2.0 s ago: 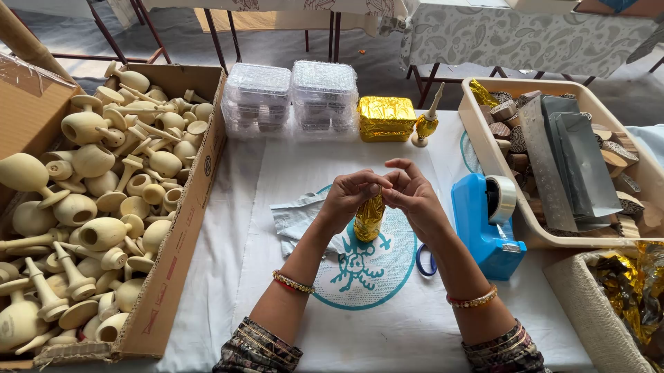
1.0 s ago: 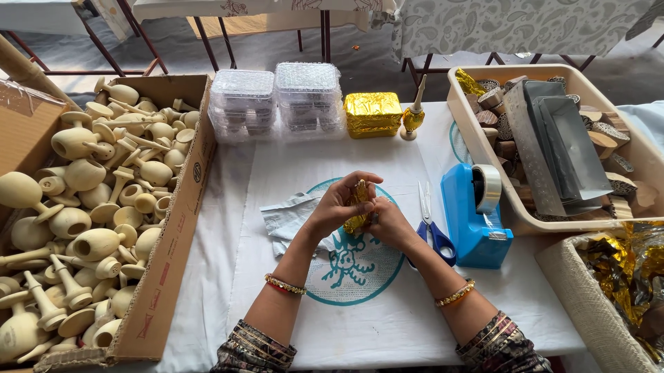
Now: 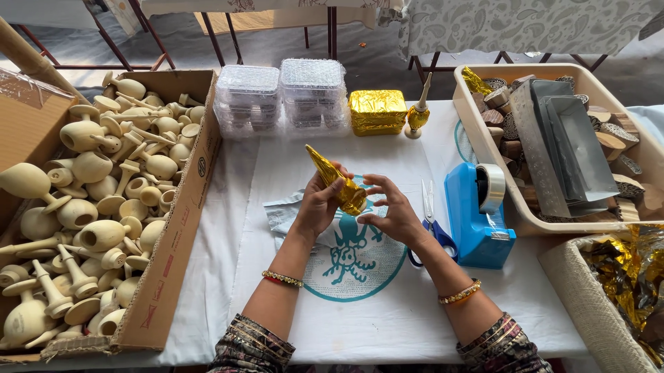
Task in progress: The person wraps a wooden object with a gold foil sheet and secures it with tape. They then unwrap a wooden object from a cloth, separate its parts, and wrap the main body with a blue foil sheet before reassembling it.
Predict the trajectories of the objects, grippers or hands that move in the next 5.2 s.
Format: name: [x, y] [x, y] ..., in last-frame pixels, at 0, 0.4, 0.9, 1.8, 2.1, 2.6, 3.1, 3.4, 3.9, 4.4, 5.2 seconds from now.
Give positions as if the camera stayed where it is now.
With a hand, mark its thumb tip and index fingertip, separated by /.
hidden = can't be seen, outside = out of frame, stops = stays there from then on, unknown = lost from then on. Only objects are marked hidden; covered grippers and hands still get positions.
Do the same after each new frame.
gold foil-wrapped pointed wooden object: [339, 184] [346, 184] [356, 192] [349, 199] [339, 207] [335, 209] [335, 211] [337, 211] [341, 210] [339, 206] [337, 206]
left hand: [339, 179]/[340, 166] [333, 170]/[337, 161] [371, 223]/[374, 181] [369, 216]/[357, 189] [363, 205]/[356, 197] [360, 199]/[357, 198] [367, 203]/[364, 202] [366, 210]/[366, 196] [358, 220]/[359, 204] [357, 218]/[357, 197] [359, 217]/[359, 204]
right hand: [356, 220]/[362, 179] [355, 218]/[356, 185] [371, 206]/[372, 184] [369, 204]/[373, 188] [366, 209]/[369, 196] [366, 214]/[365, 193] [365, 215]/[363, 201] [364, 211]/[366, 205] stops

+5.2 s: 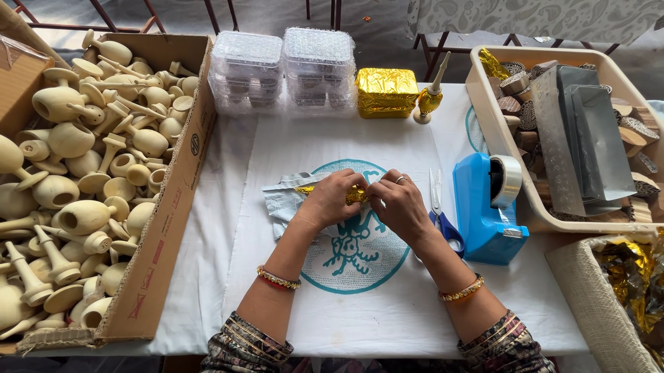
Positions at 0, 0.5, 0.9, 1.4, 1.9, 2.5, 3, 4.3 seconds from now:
gold foil-wrapped pointed wooden object: [340, 192] [340, 192] [337, 193] [335, 192] [334, 190] [335, 188] [349, 192] [367, 161]
left hand: [363, 205]/[363, 190] [362, 202]/[363, 188] [370, 199]/[368, 182] [375, 192]/[369, 187] [372, 192]/[372, 186] [362, 193]/[371, 185] [363, 203]/[365, 188] [341, 166]/[341, 153]
right hand: [370, 195]/[371, 194] [369, 193]/[373, 190] [370, 193]/[371, 186] [372, 199]/[375, 187] [372, 200]/[375, 184] [372, 197]/[376, 188] [368, 197]/[369, 183] [384, 184]/[381, 184]

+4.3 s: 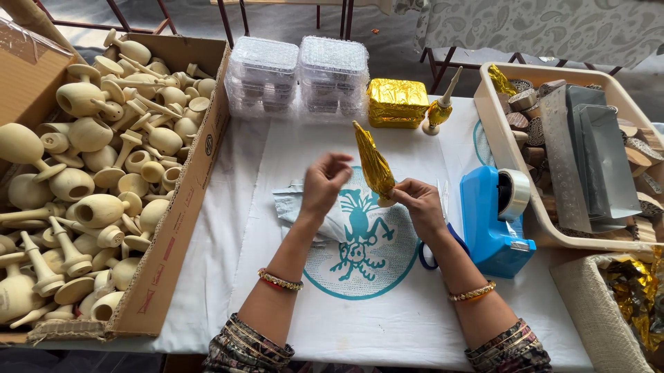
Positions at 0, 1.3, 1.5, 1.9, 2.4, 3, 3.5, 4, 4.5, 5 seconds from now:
gold foil-wrapped pointed wooden object: [376, 168] [397, 166] [397, 168] [400, 166] [394, 163] [405, 162] [402, 164] [388, 160] [411, 166] [407, 166]
left hand: [350, 172]/[351, 160] [388, 196]/[388, 192] [387, 198]/[389, 194] [382, 191]/[382, 183] [381, 190]/[380, 186] [381, 186]/[384, 171] [390, 191]/[387, 167] [376, 185]/[370, 161] [396, 190]/[391, 171] [404, 199]/[401, 186]
right hand: [392, 191]/[389, 192] [392, 193]/[390, 183] [393, 194]/[388, 185] [386, 196]/[391, 176] [392, 190]/[401, 168] [391, 192]/[398, 172] [392, 191]/[404, 167] [391, 189]/[402, 162] [401, 192]/[403, 180] [404, 198]/[411, 188]

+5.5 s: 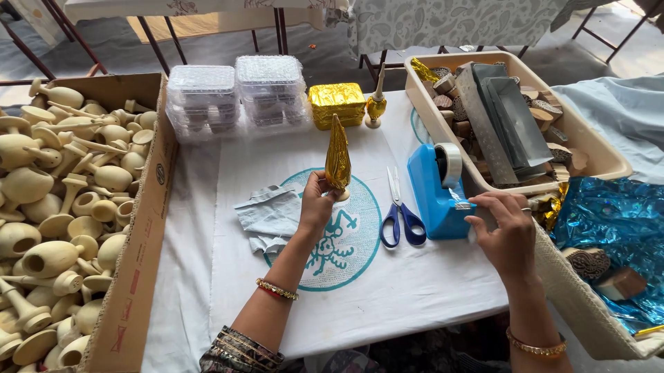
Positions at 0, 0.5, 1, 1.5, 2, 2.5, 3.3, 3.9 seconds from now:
gold foil-wrapped pointed wooden object: [338, 159] [345, 165] [346, 167] [345, 165] [347, 163] [349, 158] [351, 157] [359, 157]
strip of clear tape: hidden [459, 197] [467, 190] [461, 207] [461, 235] [366, 195] [360, 189] hidden
left hand: [340, 187]/[337, 175] [341, 194]/[339, 181] [341, 195]/[338, 182] [341, 194]/[340, 182] [346, 192]/[344, 180] [355, 189]/[357, 174] [357, 185]/[351, 176] [363, 189]/[358, 178]
right hand: [467, 217]/[474, 200] [467, 204]/[474, 179] [472, 191]/[488, 175] [472, 215]/[489, 204] [458, 235]/[478, 227] [374, 203]/[369, 199] [365, 197]/[366, 174] [364, 193]/[373, 168]

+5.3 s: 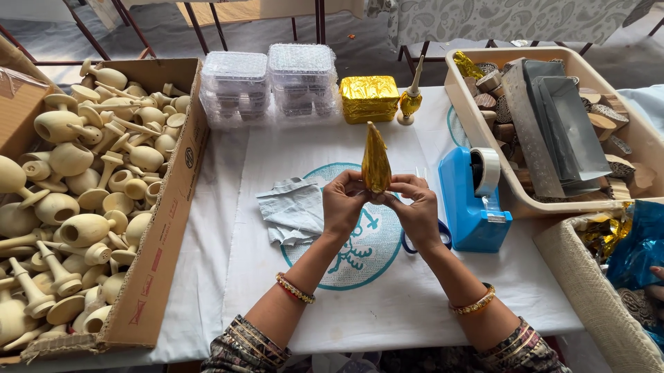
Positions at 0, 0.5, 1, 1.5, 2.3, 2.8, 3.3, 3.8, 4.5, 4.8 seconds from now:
gold foil-wrapped pointed wooden object: [376, 164] [391, 163] [396, 167] [377, 184] [363, 186] [361, 188] [431, 95] [439, 94] [438, 97] [441, 99]
left hand: [375, 186]/[371, 177] [378, 192]/[377, 176] [372, 187]/[373, 183] [376, 183]/[377, 160] [363, 175]/[364, 169] [346, 165]/[363, 171] [334, 158]/[348, 160] [344, 161]/[351, 167] stops
right hand: [378, 200]/[382, 190] [386, 191]/[382, 184] [376, 196]/[374, 187] [367, 215]/[365, 212] [358, 205]/[365, 170] [358, 210]/[363, 180] [419, 113]/[432, 92] [428, 110]/[444, 96] [424, 114]/[439, 99] [440, 120]/[462, 95]

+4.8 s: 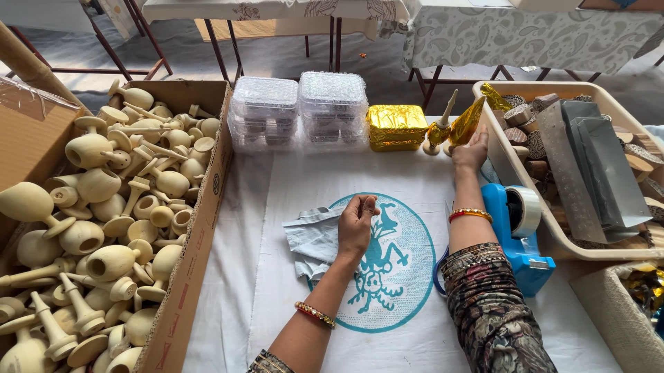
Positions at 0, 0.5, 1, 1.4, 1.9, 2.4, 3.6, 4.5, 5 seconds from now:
small blue and silver foil sheet: hidden hidden hidden hidden hidden hidden [412, 228] [365, 228] [371, 229]
left hand: [373, 197]/[377, 202] [369, 195]/[375, 200] [390, 225]/[384, 237] [402, 243]/[390, 242] [403, 242]/[393, 240] [403, 242]/[398, 239] [407, 241]/[404, 209] [319, 255]/[341, 229] [373, 258]/[389, 218]
right hand: [462, 147]/[486, 123] [498, 112]/[517, 81] outside outside outside outside [393, 312]/[380, 307] [368, 272]/[361, 217] [401, 238]/[399, 219]

